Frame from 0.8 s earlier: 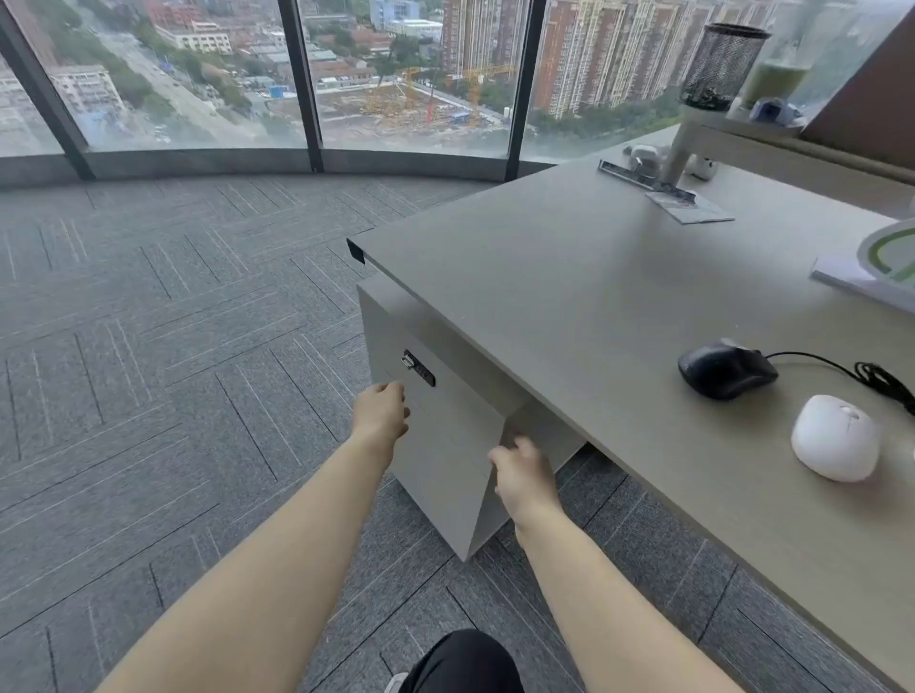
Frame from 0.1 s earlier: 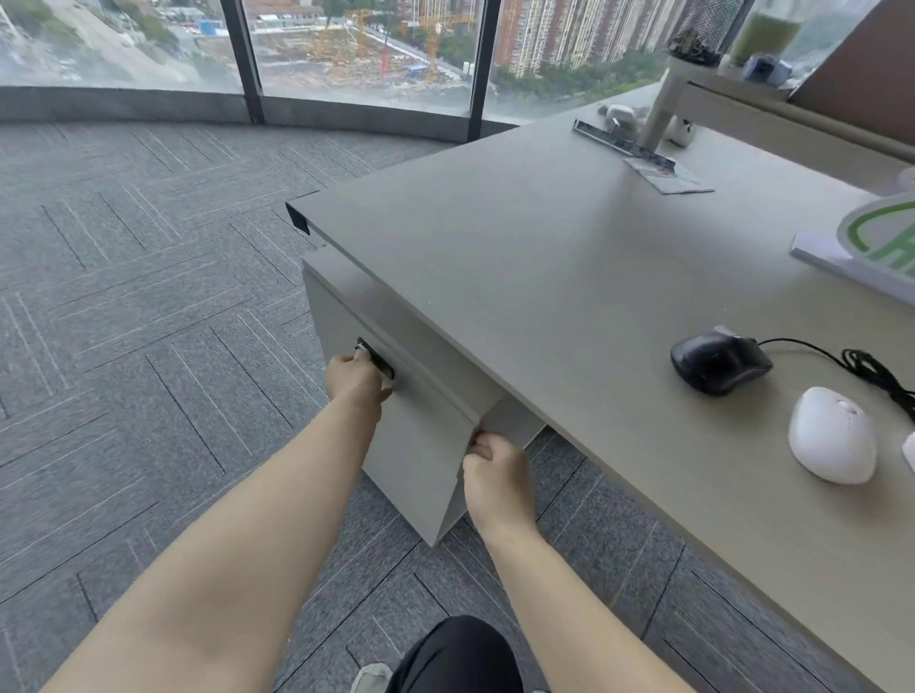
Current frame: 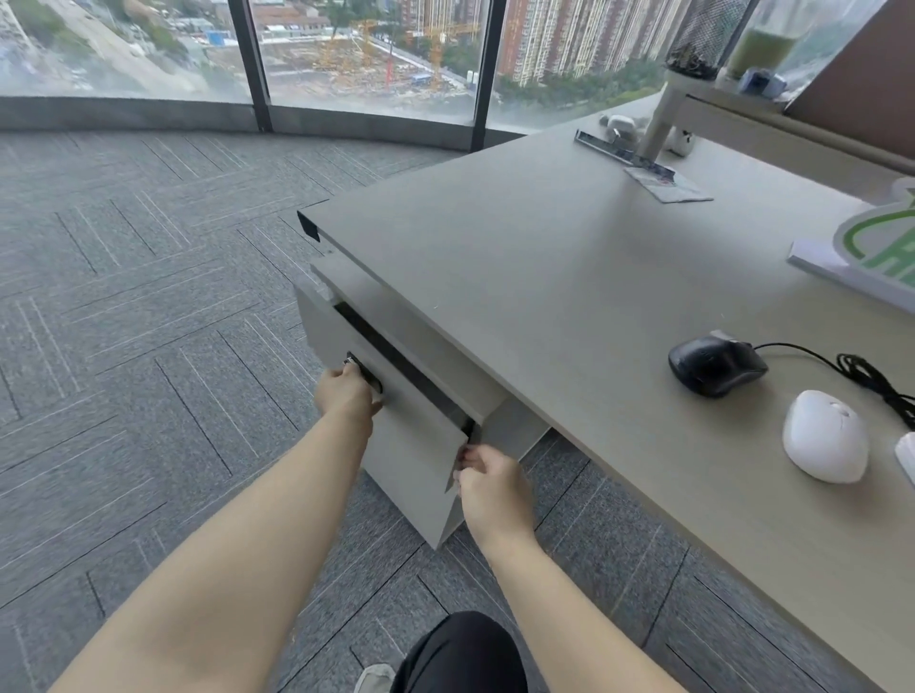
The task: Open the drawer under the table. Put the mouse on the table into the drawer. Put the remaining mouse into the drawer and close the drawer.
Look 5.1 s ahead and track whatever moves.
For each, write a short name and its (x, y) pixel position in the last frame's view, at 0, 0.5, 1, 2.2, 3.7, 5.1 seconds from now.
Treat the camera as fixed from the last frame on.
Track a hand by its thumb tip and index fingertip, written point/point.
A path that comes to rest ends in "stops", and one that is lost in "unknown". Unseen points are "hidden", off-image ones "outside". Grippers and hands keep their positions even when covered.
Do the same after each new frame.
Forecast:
beige wooden drawer: (383, 380) (310, 458) (272, 461) stops
rounded black wired mouse: (716, 364) (716, 364) (716, 364) (743, 312) (287, 422) hidden
white wireless mouse: (825, 436) (825, 436) (825, 436) (847, 425) (363, 422) hidden
white wireless mouse: (906, 456) (906, 456) (906, 456) (906, 456) hidden outside
left hand: (353, 369)/(359, 371) (164, 487)/(177, 481) (33, 557)/(56, 551) (749, 332)/(719, 285) (294, 421)/(270, 412) outside
right hand: (468, 476)/(448, 476) (310, 630)/(268, 644) outside/(197, 689) (825, 442)/(820, 405) (361, 436)/(359, 405) outside

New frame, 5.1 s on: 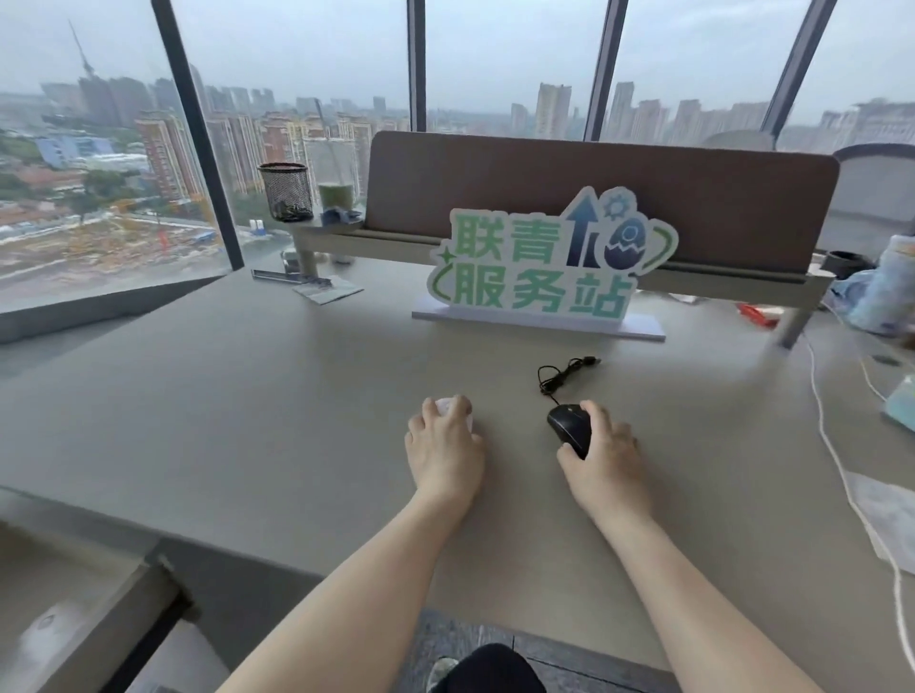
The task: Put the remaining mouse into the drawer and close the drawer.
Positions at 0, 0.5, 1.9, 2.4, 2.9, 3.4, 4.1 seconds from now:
beige wooden drawer: (64, 614) (64, 614) (64, 614) outside outside outside (49, 556)
white wireless mouse: (452, 416) outside outside outside outside hidden hidden
long black wired mouse: (573, 429) (238, 381) outside outside outside outside hidden
left hand: (466, 437)/(466, 415) (56, 489)/(16, 456) outside outside outside outside (37, 569)/(69, 553)
right hand: (566, 448)/(585, 407) (238, 407)/(253, 336) outside outside outside (56, 670)/(121, 643) (129, 582)/(185, 567)

